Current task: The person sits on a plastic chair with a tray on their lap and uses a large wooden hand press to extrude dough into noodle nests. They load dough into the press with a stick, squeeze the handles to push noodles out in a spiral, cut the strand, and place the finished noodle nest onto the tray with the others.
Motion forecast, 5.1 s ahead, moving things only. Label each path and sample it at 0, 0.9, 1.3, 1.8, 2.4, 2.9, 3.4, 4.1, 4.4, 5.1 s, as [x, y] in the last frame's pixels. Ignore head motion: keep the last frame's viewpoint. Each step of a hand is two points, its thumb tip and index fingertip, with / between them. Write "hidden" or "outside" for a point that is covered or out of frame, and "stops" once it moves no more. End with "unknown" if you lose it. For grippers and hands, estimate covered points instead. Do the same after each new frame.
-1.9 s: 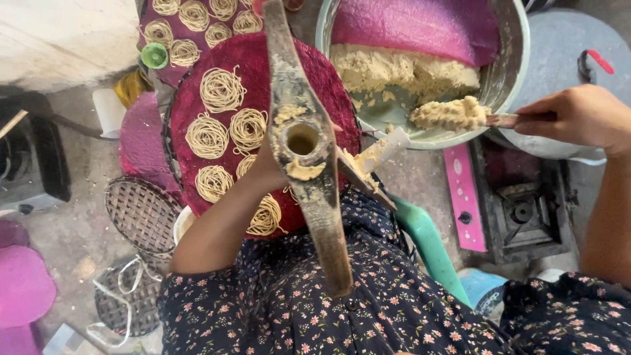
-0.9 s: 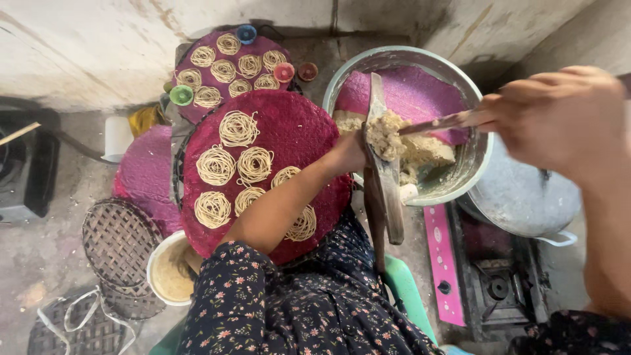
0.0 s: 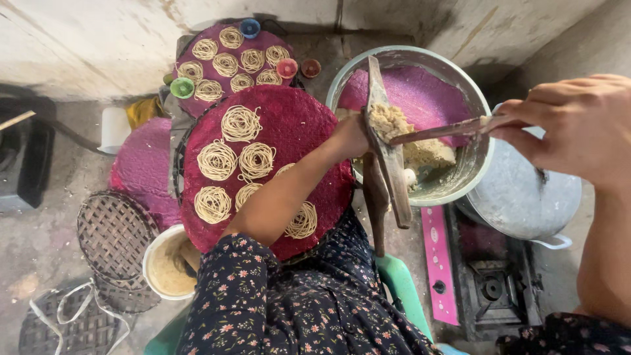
wooden press half with metal barrel: [385, 141] [390, 138] [387, 138] [390, 142] [389, 134] [385, 133] [314, 107] [329, 148] [341, 153] [365, 222]
wooden press half with white plunger: [376, 187] [376, 187] [372, 190] [369, 187] [385, 183] [381, 188] [367, 181] [413, 148] [374, 147] [433, 189]
wooden dough stick: [485, 124] [487, 112] [492, 108] [500, 109] [440, 141] [440, 149] [455, 177] [447, 189] [444, 194] [444, 194]
left hand: [378, 140]/[375, 135] [376, 142]/[372, 138] [382, 140]/[377, 128] [380, 148]/[372, 142] [377, 133]/[376, 123] [371, 137]/[370, 132] [342, 136]/[350, 111] [340, 171]/[347, 136] [348, 179]/[351, 155] [338, 159]/[352, 81]
right hand: [493, 122]/[506, 107] [478, 115]/[492, 109] [442, 121]/[451, 112] [447, 122]/[462, 118] [433, 144]/[442, 141] [427, 144]/[440, 141] [436, 165]/[443, 150] [385, 190]/[436, 117] [359, 209]/[393, 145] [474, 260]/[390, 225]

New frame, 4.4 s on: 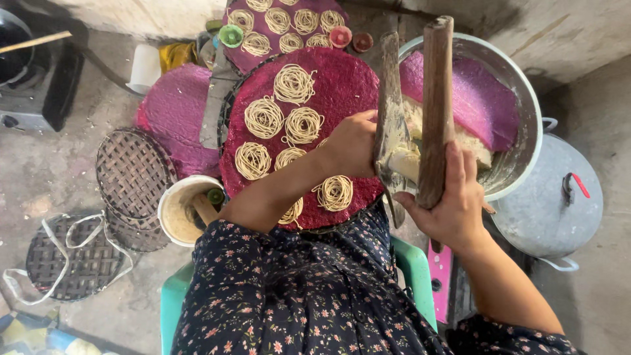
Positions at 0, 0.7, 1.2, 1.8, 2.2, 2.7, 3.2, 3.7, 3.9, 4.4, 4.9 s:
wooden press half with metal barrel: [392, 138] [414, 211] [391, 150] [396, 151] [381, 143] [396, 161] [429, 147] [456, 153] [455, 146] [454, 151] [447, 147]
wooden press half with white plunger: [434, 138] [500, 191] [429, 148] [443, 165] [427, 158] [441, 178] [468, 158] [497, 160] [494, 154] [492, 171] [484, 187]
round woven tray with dark red liner: [304, 138] [304, 138] [304, 138] [304, 138] [304, 138] [304, 138] [304, 138] [305, 142] [304, 135] [307, 143] [317, 134]
left hand: [392, 165]/[402, 142] [408, 141]/[461, 61] [355, 48]/[386, 69] [348, 41]/[379, 64] [329, 36]/[358, 61] [406, 129]/[421, 127] [392, 150]/[382, 146] [365, 218]/[390, 206] [358, 224]/[385, 222] [259, 237]/[287, 242] [223, 185]/[183, 165]
right hand: [399, 197]/[458, 139] [517, 269]/[425, 219] [466, 216]/[435, 194] [485, 249]/[464, 217] [464, 239]/[452, 201] [465, 257]/[456, 225] [465, 234]/[460, 209] [479, 236]/[467, 211] [477, 232]/[466, 205] [481, 233]/[464, 206] [480, 232]/[458, 207]

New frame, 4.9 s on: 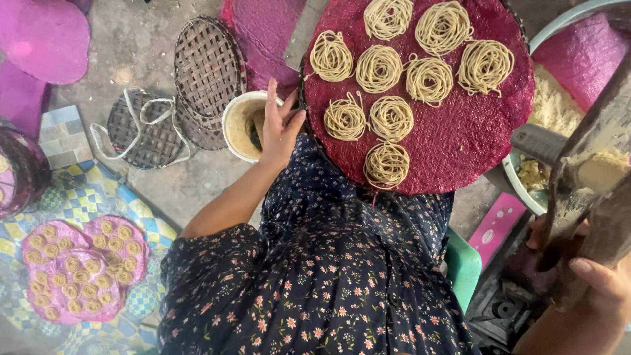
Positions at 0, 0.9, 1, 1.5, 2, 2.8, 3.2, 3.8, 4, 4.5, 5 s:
wooden press half with metal barrel: [587, 158] [572, 151] [568, 151] [560, 153] [463, 165] [453, 150] [450, 152] [438, 173] [429, 166] [474, 165] [481, 132]
wooden press half with white plunger: [611, 222] [625, 196] [622, 195] [612, 192] [522, 169] [499, 159] [494, 167] [475, 195] [468, 190] [514, 186] [512, 140]
left hand: [301, 113]/[269, 80] [372, 69]/[359, 77] [369, 67]/[355, 74] [363, 54]/[352, 65] outside/[520, 24] outside/[458, 26] outside/[437, 37] [439, 125]/[440, 139] [421, 159]/[422, 163] [449, 105]/[460, 89] outside/[491, 29]
right hand: [578, 267]/[558, 228] [562, 264]/[548, 221] [560, 263]/[545, 230] [553, 265]/[542, 230] [525, 260]/[483, 202] [509, 243]/[500, 219] [505, 252]/[509, 221] [485, 279]/[480, 248] [478, 277]/[473, 249] [504, 263]/[489, 235] [522, 203]/[505, 199]

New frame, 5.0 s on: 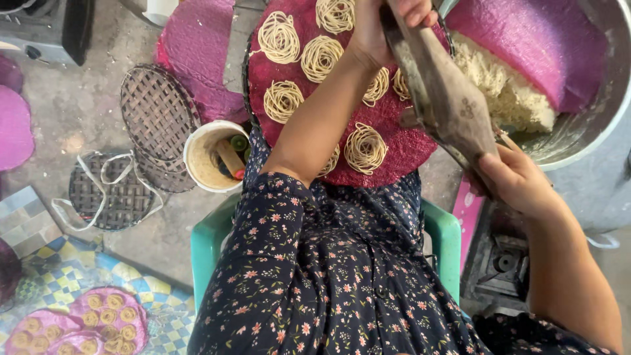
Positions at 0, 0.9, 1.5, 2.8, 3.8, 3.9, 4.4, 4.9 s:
wooden press half with metal barrel: [426, 104] [412, 111] [413, 134] [471, 79] [475, 91] [482, 93] [426, 63] [418, 53]
wooden press half with white plunger: [456, 104] [447, 111] [446, 136] [505, 66] outside outside [513, 111] [514, 103]
wooden dough stick: [508, 141] [508, 141] [508, 141] [508, 141] [508, 141] [508, 141] [521, 150] [573, 164]
right hand: [485, 160]/[469, 161] [480, 178]/[486, 143] [480, 206]/[480, 179] [503, 114]/[481, 135] outside outside [508, 163]/[502, 156] [532, 170]/[524, 171]

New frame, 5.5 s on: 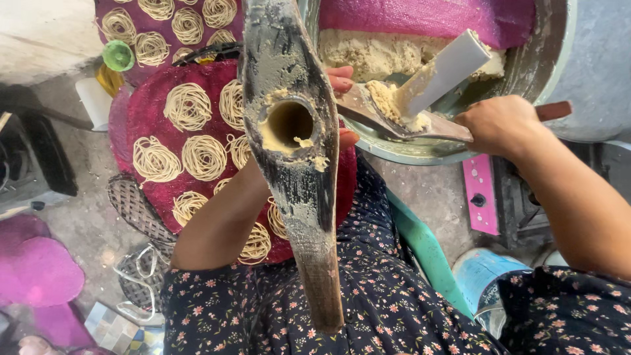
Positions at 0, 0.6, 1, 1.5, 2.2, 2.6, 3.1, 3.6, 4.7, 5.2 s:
wooden press half with metal barrel: [289, 123] [274, 132] [267, 136] [378, 115] [401, 84] [394, 68] [392, 74] [395, 82] [389, 81] [379, 55]
wooden press half with white plunger: [402, 108] [394, 113] [397, 123] [406, 153] [390, 131] [397, 115] [390, 127] [384, 134] [381, 131] [405, 114]
wooden dough stick: [508, 118] [490, 113] [481, 121] [572, 76] [602, 153] [576, 162] outside outside outside [599, 215]
left hand: [354, 140]/[343, 89] [344, 146]/[327, 96] [341, 152]/[328, 101] [378, 131]/[378, 107] [391, 91]/[386, 73] [379, 71]/[377, 62] [381, 78]/[377, 67] [375, 83]/[375, 70] [380, 85]/[376, 74] [377, 62]/[370, 49]
right hand: [479, 129]/[475, 128] [455, 124]/[452, 121] [443, 129]/[446, 125] [591, 90]/[587, 68] [478, 75]/[463, 64] [588, 63]/[608, 30] [495, 66]/[506, 41] [482, 63]/[507, 44] [504, 65]/[532, 48] [556, 37]/[587, 12]

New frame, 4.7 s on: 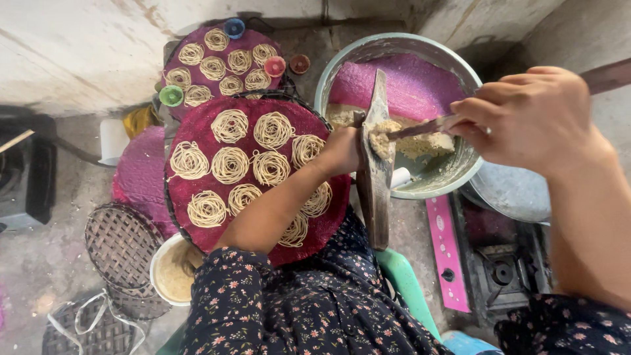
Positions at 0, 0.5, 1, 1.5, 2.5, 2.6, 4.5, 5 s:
wooden press half with metal barrel: [377, 150] [370, 131] [370, 126] [315, 104] [329, 160] [323, 158] hidden hidden
wooden press half with white plunger: [368, 187] [387, 178] [391, 169] [371, 162] [374, 164] [352, 162] hidden [528, 222]
wooden dough stick: [503, 108] [492, 94] [453, 134] [492, 154] hidden hidden hidden [435, 178]
left hand: [370, 152]/[367, 144] [368, 135]/[364, 128] [360, 127]/[359, 120] [345, 117]/[343, 100] [327, 188]/[319, 167] [323, 190]/[315, 173] [196, 197]/[188, 190] unknown
right hand: [454, 123]/[468, 114] [478, 104]/[491, 93] [440, 141]/[454, 130] [472, 158]/[487, 149] [361, 207]/[374, 158] [348, 212]/[353, 167] unknown

